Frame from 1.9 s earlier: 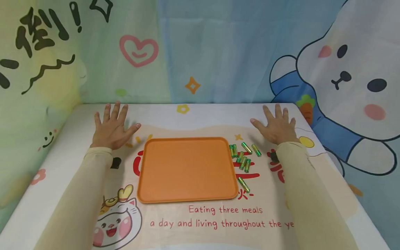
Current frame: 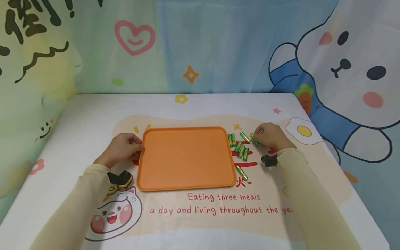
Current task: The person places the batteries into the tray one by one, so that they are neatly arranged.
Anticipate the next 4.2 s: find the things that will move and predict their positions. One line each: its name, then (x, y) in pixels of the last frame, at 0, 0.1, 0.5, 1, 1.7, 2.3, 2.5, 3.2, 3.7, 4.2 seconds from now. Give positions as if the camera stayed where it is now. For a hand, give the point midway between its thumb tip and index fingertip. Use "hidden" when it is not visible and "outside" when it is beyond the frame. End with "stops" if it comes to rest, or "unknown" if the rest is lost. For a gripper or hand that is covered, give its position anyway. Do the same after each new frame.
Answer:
green and gold battery: (255, 140) (255, 139) (255, 140) (238, 130) (191, 140) (172, 148) (166, 148) (152, 151) (148, 152) (147, 152)
right hand: (256, 136) (256, 137) (256, 136) (240, 127) (195, 137) (176, 144) (170, 144) (158, 148) (153, 149) (152, 149)

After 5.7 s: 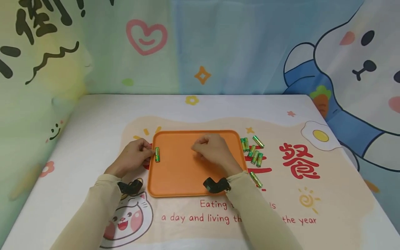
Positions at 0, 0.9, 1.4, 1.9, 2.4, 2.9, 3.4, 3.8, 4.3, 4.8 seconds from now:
green and gold battery: (256, 180) (256, 180) (255, 178) (256, 177) (253, 171) (232, 163) (209, 156) (198, 153) (188, 152) (178, 153)
right hand: (198, 147) (259, 171) (258, 177) (259, 177) (255, 170) (235, 160) (213, 153) (202, 150) (192, 149) (183, 150)

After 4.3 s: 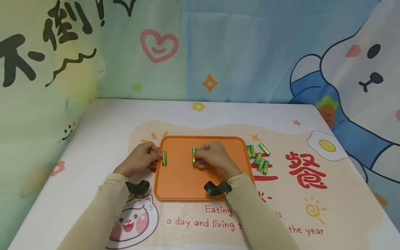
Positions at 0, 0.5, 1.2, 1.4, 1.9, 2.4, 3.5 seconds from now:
green and gold battery: (194, 156) (184, 157) (175, 157) (173, 157) (170, 157) stops
right hand: (198, 154) (189, 154) (179, 154) (178, 155) stops

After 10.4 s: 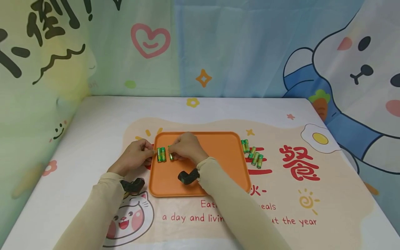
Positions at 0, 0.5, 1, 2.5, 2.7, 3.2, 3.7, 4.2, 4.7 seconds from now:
right hand: (175, 151) (174, 152) (174, 152) (175, 151) (176, 151) (178, 151) (178, 151) (180, 151) (201, 147)

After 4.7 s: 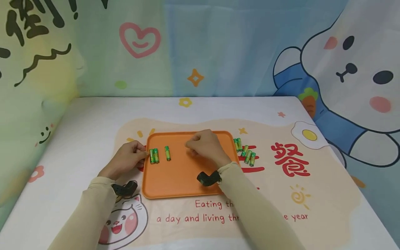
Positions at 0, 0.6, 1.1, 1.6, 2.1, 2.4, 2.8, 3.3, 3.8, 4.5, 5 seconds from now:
green and gold battery: (252, 159) (252, 159) (252, 159) (254, 162) (245, 153) (231, 149) (211, 145) (191, 147) (174, 148) (163, 152) (162, 155)
right hand: (194, 147) (254, 147) (257, 156) (257, 161) (248, 150) (235, 146) (215, 143) (196, 145) (179, 145) (169, 151) (167, 152)

